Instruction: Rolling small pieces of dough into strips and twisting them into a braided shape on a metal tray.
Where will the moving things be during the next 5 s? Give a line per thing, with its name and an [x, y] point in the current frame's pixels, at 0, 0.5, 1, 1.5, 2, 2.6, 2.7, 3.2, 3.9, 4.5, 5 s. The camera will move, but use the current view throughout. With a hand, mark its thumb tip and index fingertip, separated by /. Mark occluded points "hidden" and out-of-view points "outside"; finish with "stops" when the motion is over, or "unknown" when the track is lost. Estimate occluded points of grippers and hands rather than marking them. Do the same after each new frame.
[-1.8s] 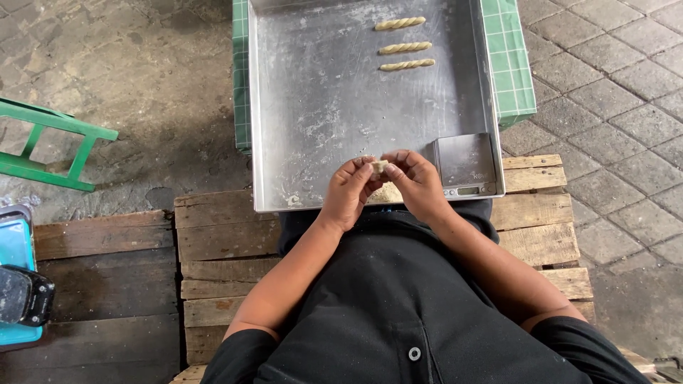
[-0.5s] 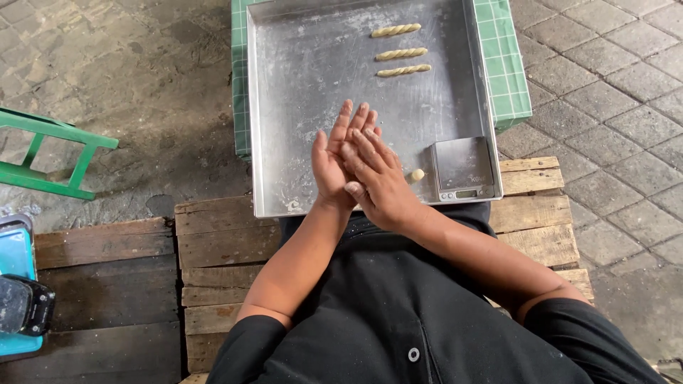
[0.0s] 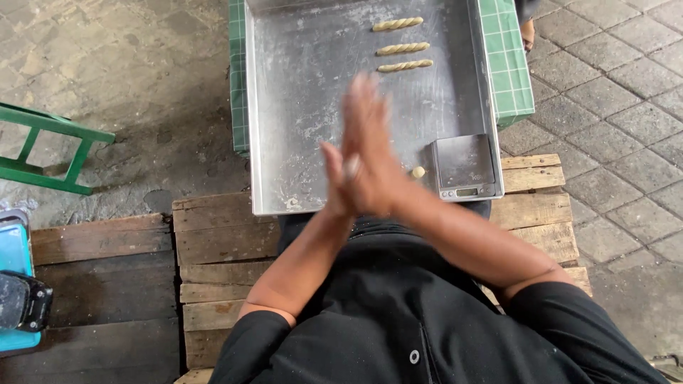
small dough piece (strip): hidden hidden [361, 154] [352, 150] [341, 146] [349, 153] [350, 155] [355, 160] [353, 130] [353, 130] [366, 130]
left hand: [328, 150]/[345, 103] [307, 149]/[329, 93] [303, 144]/[359, 114] [311, 153]/[361, 118] [288, 149]/[342, 108] [296, 141]/[327, 91] [314, 144]/[359, 102] [301, 146]/[349, 120] [397, 193]/[383, 162] [380, 161]/[371, 145] [360, 136]/[355, 134]
right hand: [323, 139]/[359, 78] [334, 179]/[342, 110] [401, 77]/[391, 32] [330, 115]/[356, 59] [338, 93]/[363, 58] [343, 100]/[355, 41] [339, 101]/[356, 37] [362, 167]/[359, 153] [408, 177]/[410, 161] [417, 177]/[418, 169] [416, 182]/[416, 169]

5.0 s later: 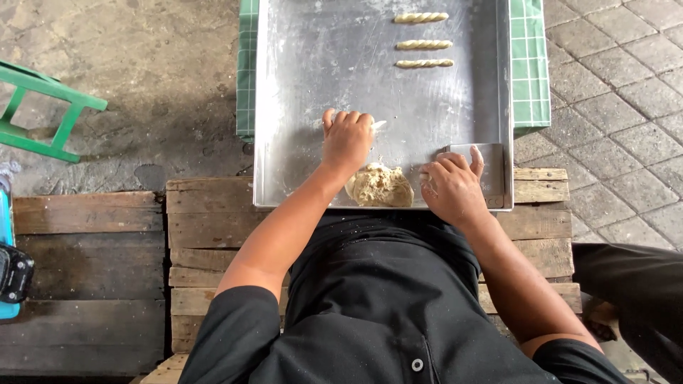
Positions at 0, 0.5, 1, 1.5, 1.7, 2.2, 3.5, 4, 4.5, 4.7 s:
small dough piece (strip): [376, 126] [393, 136] hidden hidden hidden hidden hidden hidden hidden hidden
left hand: [369, 132]/[364, 129] [388, 133]/[390, 113] [384, 200]/[380, 177] [384, 199]/[379, 174] [382, 200]/[378, 172] [382, 202]/[378, 175] stops
right hand: [424, 186]/[425, 173] [416, 180]/[420, 172] [358, 143]/[380, 109] [359, 160]/[380, 125] [349, 124]/[371, 91] [358, 136]/[378, 101] [337, 105]/[360, 70] [361, 155]/[379, 118] [339, 127]/[350, 84] [323, 100]/[334, 58]

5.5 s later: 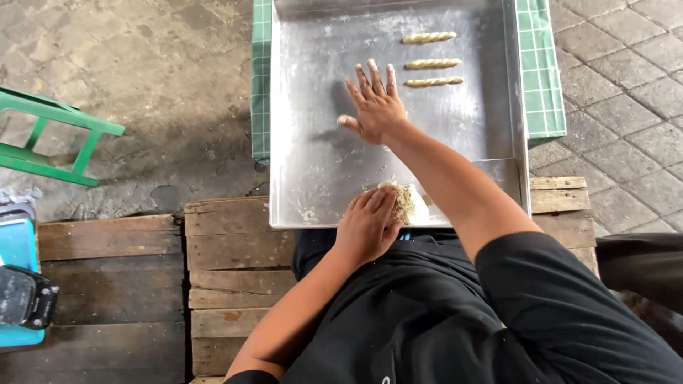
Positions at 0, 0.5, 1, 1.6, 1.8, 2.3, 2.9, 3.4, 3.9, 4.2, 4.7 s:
small dough piece (strip): hidden hidden hidden hidden hidden hidden hidden [368, 138] [381, 138] [389, 138] [388, 143]
right hand: [335, 119]/[345, 78] [358, 151]/[366, 111] [367, 119]/[375, 91] [355, 153]/[363, 111] [332, 125]/[341, 82] [348, 145]/[354, 100] [345, 142]/[352, 96] [372, 162]/[377, 126] [345, 133]/[360, 94] [385, 186]/[394, 142] [366, 167]/[378, 128]

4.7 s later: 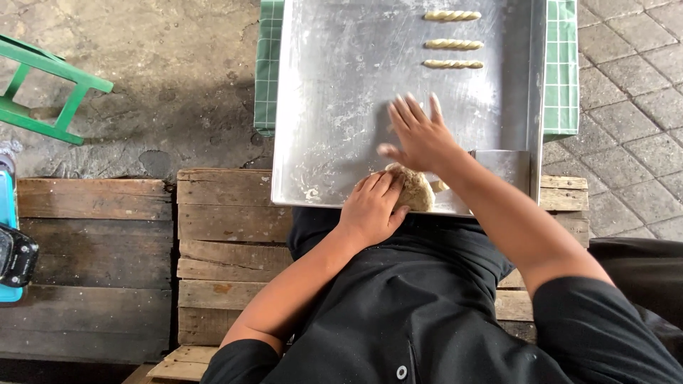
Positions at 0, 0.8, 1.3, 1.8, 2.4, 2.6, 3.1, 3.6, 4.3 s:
right hand: [375, 149]/[390, 109] [420, 163]/[428, 129] [348, 109]/[357, 62] [379, 145]/[387, 97] [387, 137]/[395, 106] [392, 174]/[407, 132] [365, 98]/[386, 62] [383, 142]/[400, 102] [423, 142]/[437, 110]

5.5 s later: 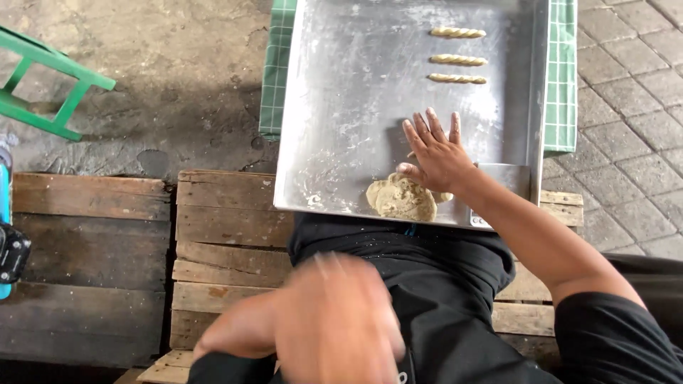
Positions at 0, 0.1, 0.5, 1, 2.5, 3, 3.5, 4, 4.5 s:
small dough piece (strip): [437, 135] [437, 135] [437, 135] [437, 135] [412, 128] [419, 129] [443, 122] stops
left hand: [451, 239]/[471, 195] [332, 222]/[334, 220] [329, 182]/[330, 172] stops
right hand: [390, 154]/[399, 108] [392, 145]/[402, 100] [371, 104]/[385, 63] [493, 98]/[507, 53] [398, 165]/[411, 117] [399, 157]/[412, 117] [417, 57]/[434, 24] [366, 113]/[383, 74] [407, 167]/[420, 126]

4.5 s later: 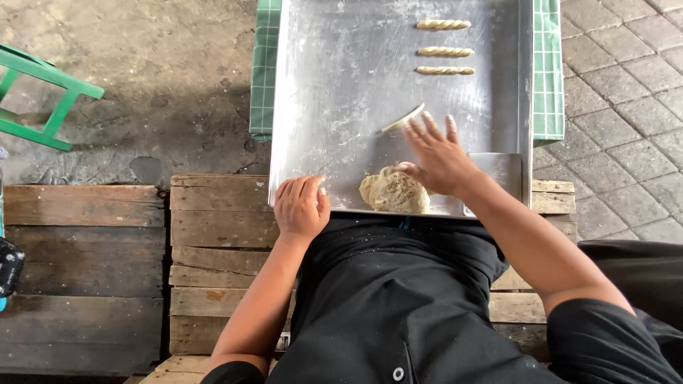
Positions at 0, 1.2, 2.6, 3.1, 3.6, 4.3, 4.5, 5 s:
small dough piece (strip): [402, 118] [402, 118] [402, 118] [389, 117] [411, 119] [380, 108] [398, 114] [425, 129]
right hand: [393, 168]/[404, 128] [410, 166]/[415, 138] [359, 50]/[382, 9] [342, 83]/[359, 41] [351, 145]/[359, 100] [388, 101]/[380, 98] [405, 117]/[402, 111] [432, 131]/[430, 122]

